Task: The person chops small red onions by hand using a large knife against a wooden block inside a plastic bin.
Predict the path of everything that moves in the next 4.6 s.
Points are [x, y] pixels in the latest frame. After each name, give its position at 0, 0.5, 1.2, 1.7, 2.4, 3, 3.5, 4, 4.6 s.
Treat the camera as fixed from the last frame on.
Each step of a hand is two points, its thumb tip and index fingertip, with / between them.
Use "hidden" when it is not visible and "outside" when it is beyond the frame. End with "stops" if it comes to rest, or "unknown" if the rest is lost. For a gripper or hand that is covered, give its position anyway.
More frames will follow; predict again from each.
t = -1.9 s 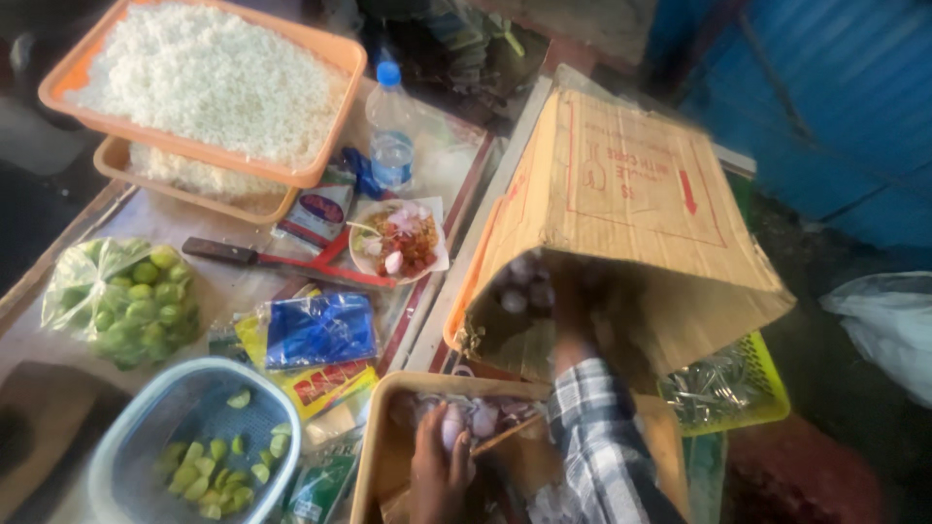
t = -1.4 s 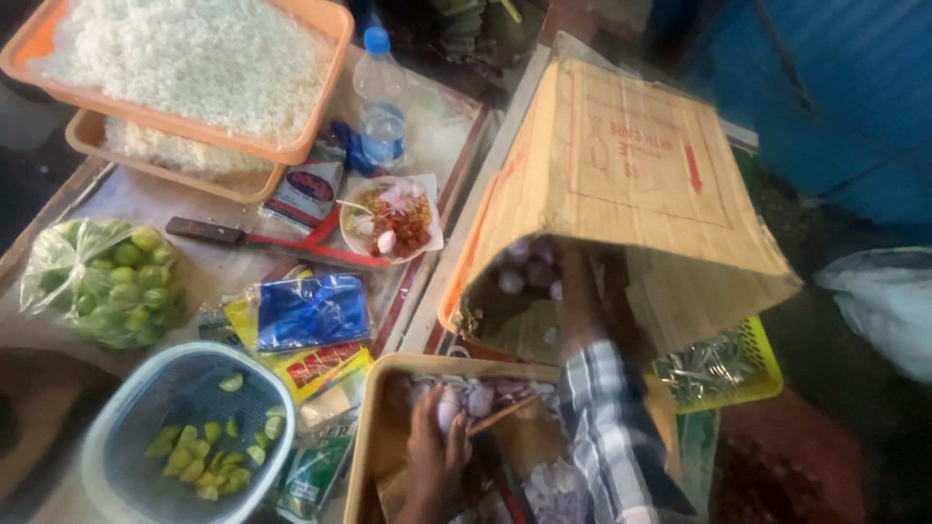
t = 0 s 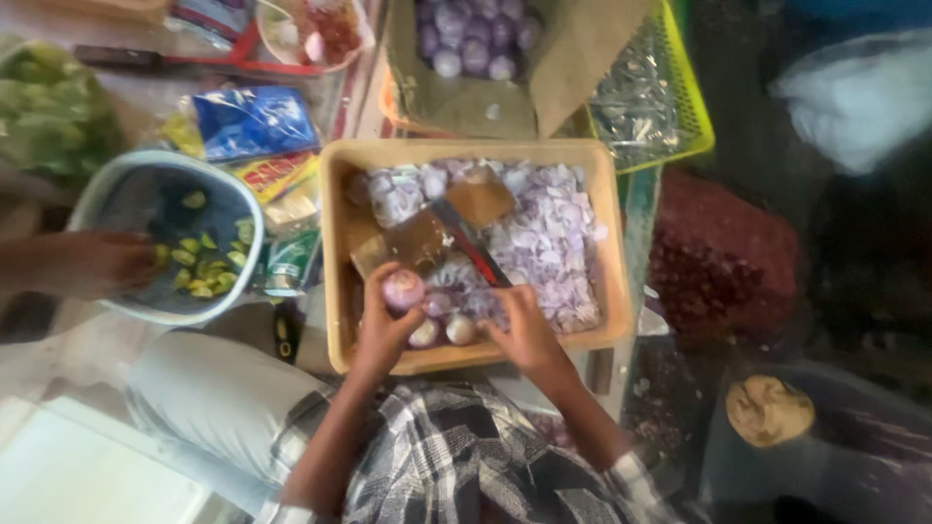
large knife with red and grey blade: [478, 256] [510, 264] [473, 230] [458, 257] [426, 230] [430, 231] [460, 237] [438, 299] [772, 361]
peeled red onion: [403, 290] [409, 244] [423, 242] [425, 233] [419, 232] [408, 282] [469, 316] [482, 346] hidden
left hand: [423, 309]/[397, 267] [429, 270]/[393, 235] [422, 264]/[420, 240] [416, 247]/[426, 226] [428, 264]/[416, 235] [377, 267]/[403, 270] [440, 298]/[468, 297] [456, 330]/[486, 333] [474, 284]/[475, 251]
right hand: [487, 327]/[497, 298] [518, 309]/[523, 306] [494, 299]/[503, 283] [473, 291]/[469, 244] [466, 272]/[466, 228] [464, 302]/[469, 305] [478, 335]/[478, 339] [479, 365]/[491, 351] [702, 384]/[722, 393]

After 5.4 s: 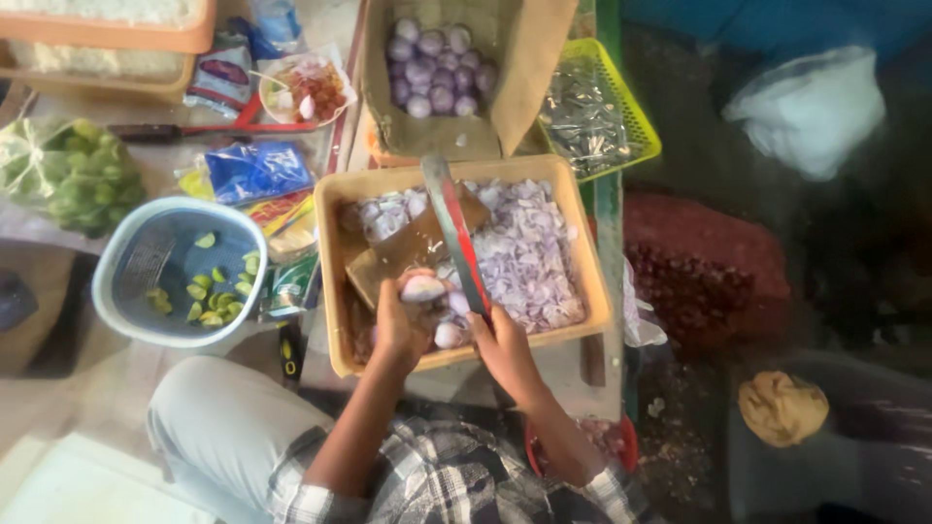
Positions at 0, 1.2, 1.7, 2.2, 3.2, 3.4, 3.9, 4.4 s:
large knife with red and grey blade: [462, 250] [738, 287] [450, 253] [420, 264] [410, 251] [394, 245] [408, 258] [397, 255]
red onion half: [421, 287] [398, 266] [410, 264] [407, 262] [395, 260] [394, 261] [390, 269] [392, 269]
left hand: [400, 279]/[427, 276] [425, 266]/[396, 246] [416, 284]/[414, 265] [412, 285]/[420, 272] [408, 288]/[417, 273] [404, 288]/[412, 281] [403, 291]/[407, 277] [403, 293]/[405, 279]
right hand: [471, 318]/[475, 324] [673, 325]/[696, 341] [470, 304]/[472, 285] [433, 290]/[433, 258] [428, 290]/[428, 263] [426, 289]/[425, 261] [425, 298]/[423, 263] [428, 298]/[429, 262]

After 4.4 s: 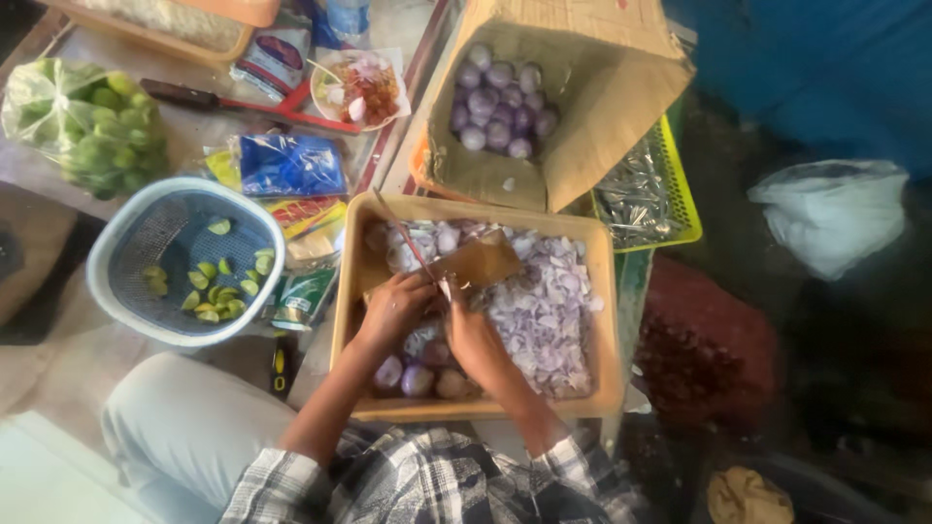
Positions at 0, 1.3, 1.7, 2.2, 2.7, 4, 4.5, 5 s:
large knife with red and grey blade: [424, 265] [419, 259] [420, 260] [412, 255] [424, 278] [468, 265] [443, 266] [434, 247]
left hand: [432, 311]/[437, 298] [424, 308]/[432, 293] [427, 311]/[430, 292] [418, 306]/[428, 288] [411, 348]/[406, 340] [443, 303]/[449, 282] [448, 299]/[456, 292] [443, 299]/[455, 289]
right hand: [447, 315]/[454, 279] [448, 316]/[448, 292] [446, 317]/[450, 288] [441, 314]/[445, 272] [457, 332]/[461, 292] [482, 319]/[502, 282] [454, 311]/[460, 271] [456, 305]/[460, 266]

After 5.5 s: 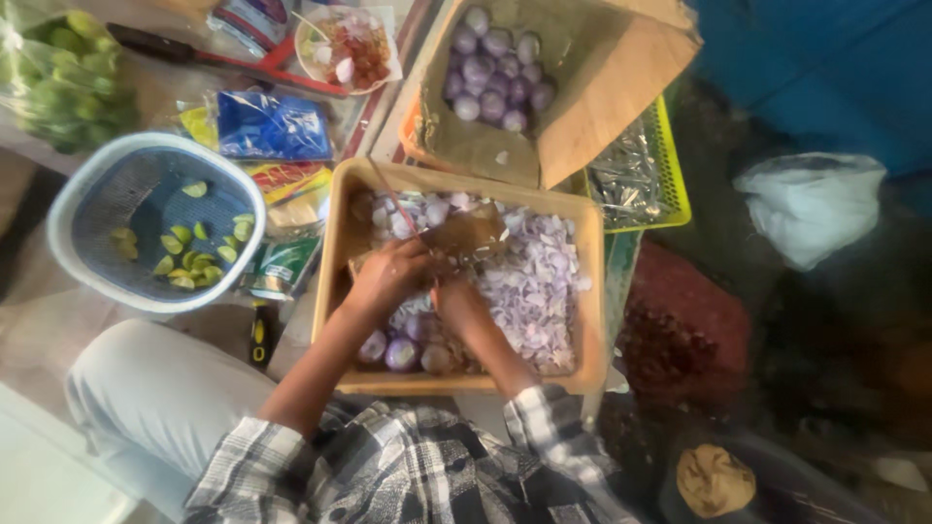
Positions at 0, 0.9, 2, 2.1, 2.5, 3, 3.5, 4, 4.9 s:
large knife with red and grey blade: [415, 233] [417, 233] [413, 228] [410, 234] [407, 233] [402, 231] [411, 240] [415, 239] [546, 278]
left hand: [429, 277]/[438, 266] [423, 280]/[428, 268] [414, 275]/[420, 259] [415, 279]/[422, 263] [415, 281]/[421, 257] [413, 285]/[422, 266] [408, 277]/[422, 258] [412, 287]/[424, 265] [378, 346]/[377, 332]
right hand: [441, 283]/[443, 252] [443, 284]/[439, 242] [441, 279]/[442, 251] [439, 276]/[440, 250] [438, 280]/[436, 248] [431, 293]/[440, 258] [445, 298]/[448, 264] [434, 294]/[438, 256] [536, 318]/[535, 323]

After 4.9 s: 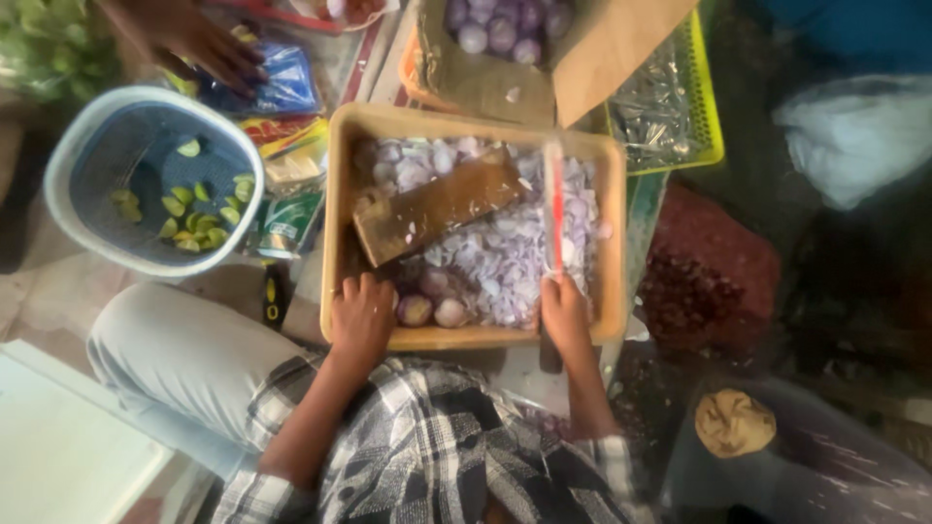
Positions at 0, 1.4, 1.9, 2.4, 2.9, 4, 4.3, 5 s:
large knife with red and grey blade: [555, 240] [420, 203] [518, 240] [472, 206] [467, 233] [686, 280] [484, 164] [517, 188]
small peeled red onion: [376, 303] [427, 225] [434, 245] [462, 278] [469, 284] hidden hidden hidden
red onion half: hidden [455, 213] [455, 213] hidden hidden [451, 232] [462, 247] [494, 262]
left hand: [383, 311]/[382, 297] [431, 244]/[426, 211] [407, 213]/[435, 225] [427, 247]/[464, 264] [441, 258]/[469, 263] [435, 218]/[462, 229] [435, 225]/[467, 231] [490, 256]/[499, 240]
right hand: [545, 282]/[544, 286] [448, 260]/[452, 258] [516, 280]/[515, 288] [483, 302]/[486, 293] [480, 295]/[492, 297] [646, 341]/[654, 339] [493, 268]/[494, 263] [515, 263]/[505, 273]

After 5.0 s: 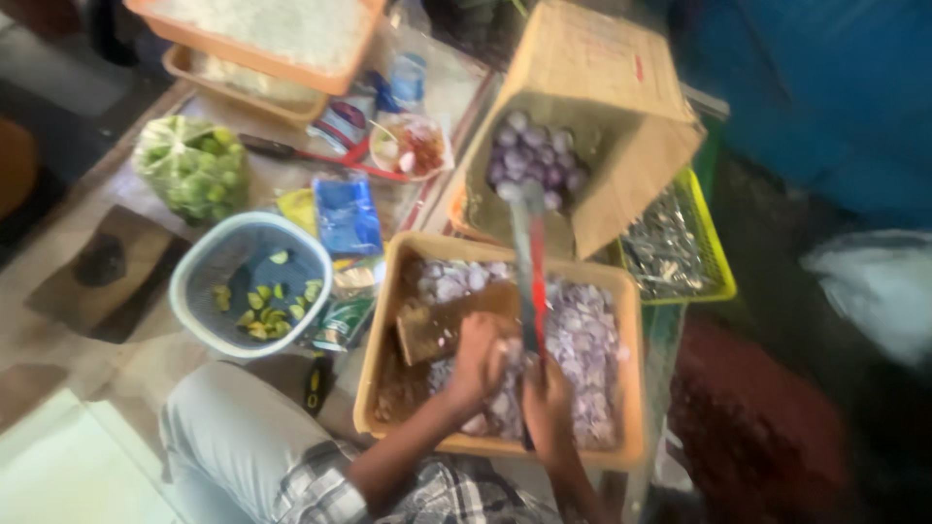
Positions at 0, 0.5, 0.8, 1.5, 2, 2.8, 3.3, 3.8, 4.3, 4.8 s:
large knife with red and grey blade: [533, 291] [557, 310] [568, 319] [482, 279] [480, 288] [471, 285] [477, 291] [470, 289] stops
red onion half: [508, 349] [471, 314] [475, 310] [479, 310] [479, 313] [479, 315] [483, 321] [470, 314] [468, 306] [466, 318]
left hand: [506, 345]/[514, 332] [486, 336]/[477, 303] [481, 331]/[490, 318] [486, 337]/[497, 319] [481, 334]/[489, 322] [478, 343]/[488, 329] [488, 347]/[493, 333] [477, 339]/[483, 324] [465, 335]/[475, 320] [470, 344]/[476, 328]
right hand: [531, 357]/[524, 367] [569, 380]/[586, 373] [539, 369]/[555, 351] [496, 333]/[501, 311] [492, 337]/[502, 307] [496, 343]/[501, 314] [484, 348]/[494, 319] [483, 338]/[487, 316] [476, 337]/[479, 324] [481, 339]/[487, 313]

